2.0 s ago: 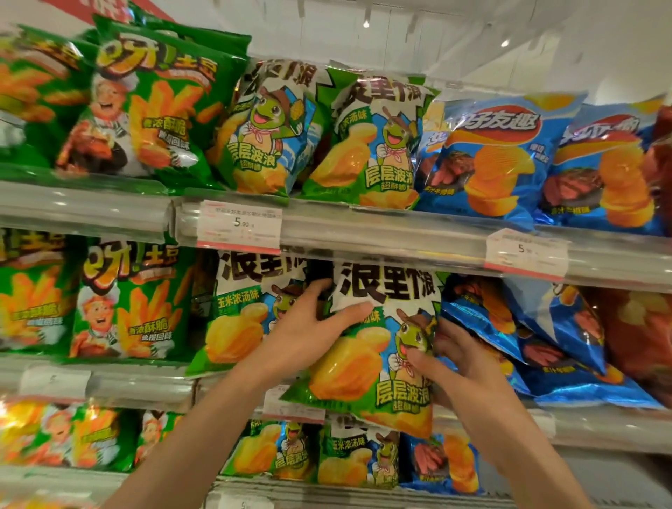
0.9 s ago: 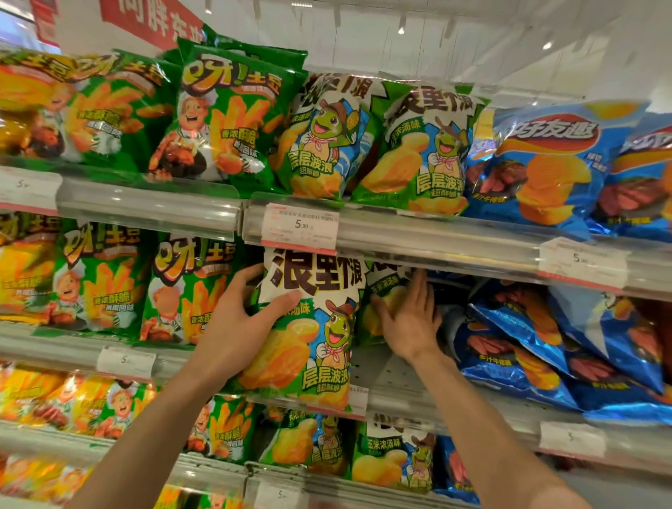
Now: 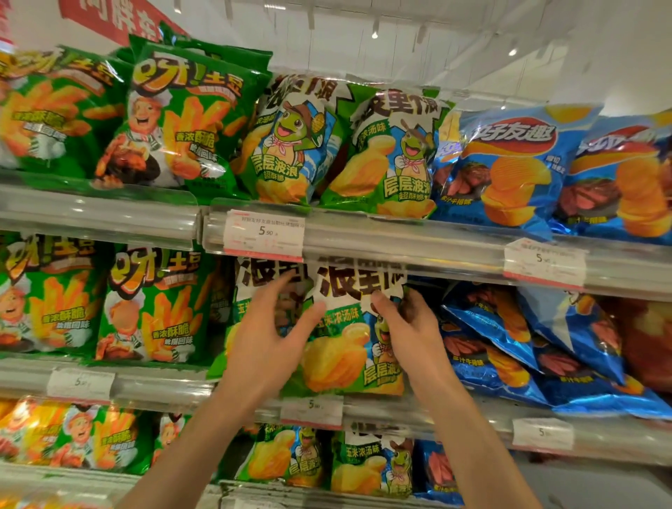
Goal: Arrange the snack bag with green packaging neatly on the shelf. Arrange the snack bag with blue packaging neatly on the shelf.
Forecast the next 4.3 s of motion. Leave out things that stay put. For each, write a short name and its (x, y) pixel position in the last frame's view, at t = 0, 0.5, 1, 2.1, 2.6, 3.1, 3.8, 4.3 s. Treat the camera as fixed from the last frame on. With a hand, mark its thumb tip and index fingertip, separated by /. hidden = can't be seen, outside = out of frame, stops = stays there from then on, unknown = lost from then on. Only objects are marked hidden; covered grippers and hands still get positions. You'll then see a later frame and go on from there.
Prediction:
green frog chip bag: (257, 315) (276, 317) stops
blue chip bag: (494, 320) (494, 320) (494, 320) (494, 320) (503, 321) (495, 343) (493, 377) (415, 360)
blue chip bag: (488, 364) (488, 364) (488, 364) (488, 364) (488, 364) hidden hidden (505, 356)
left hand: (323, 302)/(295, 269) (282, 326)/(251, 274) (266, 327)/(246, 281) (490, 332)/(461, 307) (495, 304)/(456, 293) (468, 342)/(440, 323) (492, 322)/(462, 318) (407, 308)/(374, 294)
right hand: (376, 293)/(383, 286) (332, 335)/(391, 291) (351, 340)/(390, 299) (594, 369)/(587, 358) (560, 343)/(550, 323) (532, 315)/(516, 323) (526, 368)/(514, 337) (452, 327)/(483, 313)

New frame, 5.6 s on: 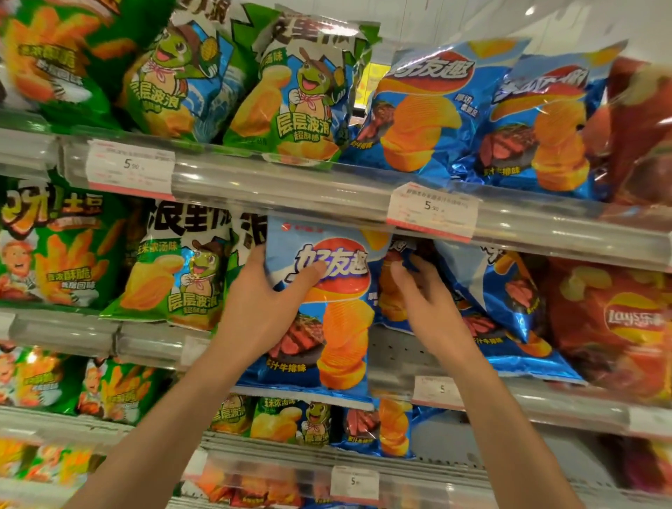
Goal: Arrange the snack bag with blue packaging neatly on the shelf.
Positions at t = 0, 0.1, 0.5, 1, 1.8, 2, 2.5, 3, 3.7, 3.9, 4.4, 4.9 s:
blue chip bag: (320, 310) (348, 308) (373, 293) stops
blue chip bag: (494, 283) (494, 283) (494, 283) (478, 282) (474, 282) (458, 303) (446, 305) (409, 310) (380, 304) (382, 305) (466, 315) (475, 311)
blue chip bag: (514, 349) (514, 349) (514, 349) (514, 349) (514, 349) (514, 349) (514, 349) (514, 349) (467, 294) (463, 291) hidden hidden
left hand: (317, 263)/(296, 252) (345, 262)/(324, 251) (372, 309)/(351, 255) (369, 300)/(364, 277) (437, 272)/(417, 262) (474, 275)/(429, 262) (454, 282)/(429, 265) (422, 274)/(398, 254) (395, 274)/(361, 249) (399, 275)/(362, 250) (465, 287)/(445, 257) (444, 316)/(436, 280)
right hand: (395, 264)/(404, 252) (397, 275)/(404, 262) (396, 276)/(415, 259) (490, 298)/(489, 285) (471, 286)/(502, 268) (485, 299)/(484, 280) (484, 288)/(480, 276) (490, 281)/(476, 292) (453, 281)/(491, 258) (448, 283)/(484, 262) (506, 281)/(493, 281) (508, 289)/(513, 286)

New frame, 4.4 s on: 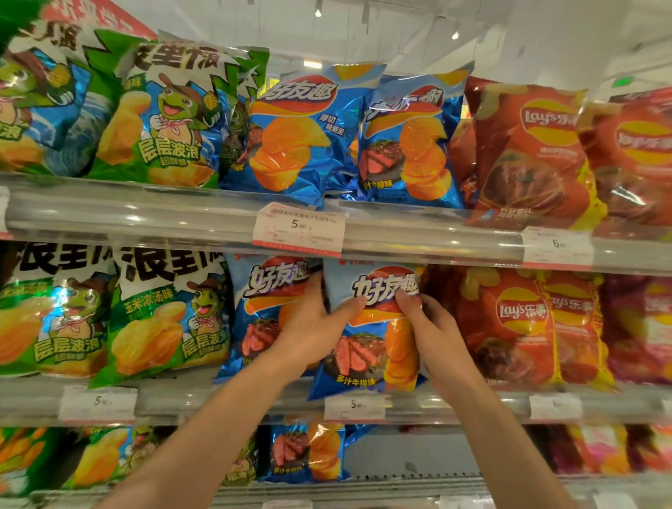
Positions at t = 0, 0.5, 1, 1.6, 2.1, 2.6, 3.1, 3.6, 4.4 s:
blue chip bag: (373, 325) (386, 320) stops
left hand: (361, 298)/(345, 270) (340, 330)/(334, 294) (274, 375)/(280, 356) (354, 386)/(348, 369) (378, 334)/(355, 304) (384, 279)/(350, 264) (379, 288)/(357, 286) (366, 283)/(366, 283) (377, 278)/(363, 274)
right hand: (397, 289)/(397, 289) (407, 295)/(419, 291) (413, 400)/(411, 390) (479, 407)/(471, 391) (446, 344)/(440, 332) (424, 270)/(421, 272) (432, 291)/(425, 296) (436, 288)/(419, 298) (419, 280)/(415, 287)

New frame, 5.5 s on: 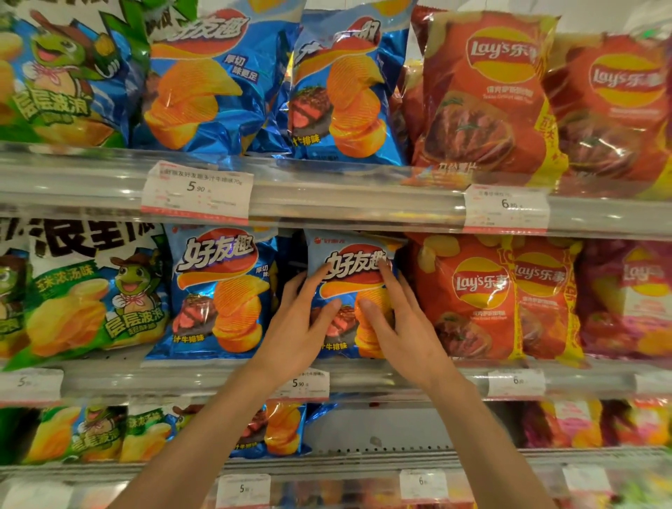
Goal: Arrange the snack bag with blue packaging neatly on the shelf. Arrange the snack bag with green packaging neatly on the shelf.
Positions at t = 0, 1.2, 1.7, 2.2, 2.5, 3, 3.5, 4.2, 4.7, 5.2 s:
blue chip bag: (217, 292) (217, 292) (223, 291) (231, 291) stops
left hand: (337, 299)/(327, 257) (187, 333)/(184, 313) (208, 275)/(183, 248) (200, 236)/(201, 237) (200, 250)/(197, 247) (205, 242)/(188, 236) (263, 294)/(257, 250) (249, 290)/(241, 245) (217, 303)/(215, 262) (64, 374)/(74, 345)
right hand: (365, 297)/(383, 257) (366, 356)/(360, 347) (245, 244)/(261, 258) (257, 234)/(281, 236) (247, 252)/(287, 256) (252, 256)/(277, 259) (311, 296)/(349, 259) (310, 295)/(345, 255) (319, 309)/(339, 281) (206, 415)/(207, 400)

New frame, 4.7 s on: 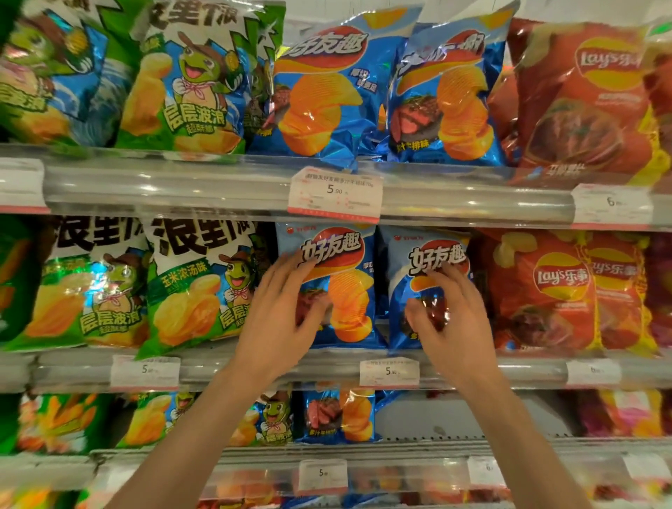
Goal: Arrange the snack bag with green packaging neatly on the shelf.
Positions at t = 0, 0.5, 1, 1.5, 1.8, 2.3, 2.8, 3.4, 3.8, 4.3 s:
green frog chip bag: (202, 283) (202, 283) (202, 283) (198, 277) (202, 284) (216, 285) (224, 284) (212, 282) (222, 282) (227, 281)
left hand: (326, 296)/(314, 257) (200, 360)/(205, 334) (145, 313)/(135, 289) (172, 268)/(143, 227) (172, 234)/(159, 224) (176, 220)/(173, 225) (188, 222)/(188, 226) (220, 273)/(172, 226) (233, 275)/(174, 231) (240, 274)/(184, 230)
right hand: (413, 301)/(426, 275) (324, 398)/(322, 384) (260, 336)/(260, 323) (210, 270)/(218, 261) (211, 271)/(240, 257) (216, 228)/(252, 241) (229, 237)/(260, 242) (276, 281)/(322, 253) (311, 290)/(342, 250) (296, 285)/(342, 248)

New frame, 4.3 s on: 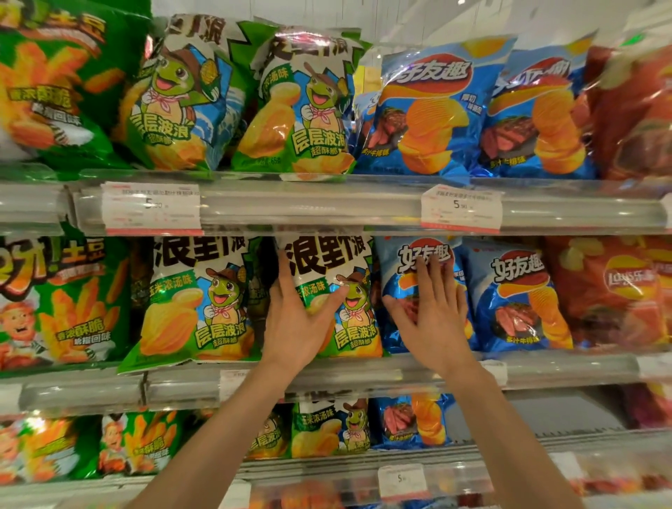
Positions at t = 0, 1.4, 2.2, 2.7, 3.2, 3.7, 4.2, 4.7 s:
green frog chip bag: (195, 302) (204, 298) (217, 301) (201, 303) (212, 302) (210, 303) (204, 299) (204, 299)
left hand: (346, 287)/(282, 246) (171, 267)/(164, 258) (175, 260)/(170, 255) (189, 286)/(146, 241) (220, 302)/(167, 245) (210, 306)/(168, 246) (112, 375)/(121, 343) outside
right hand: (391, 295)/(423, 258) (210, 262)/(230, 269) (220, 263)/(253, 268) (251, 274)/(274, 245) (286, 296)/(328, 252) (282, 299)/(321, 262) (226, 418)/(230, 399) (189, 406)/(189, 394)

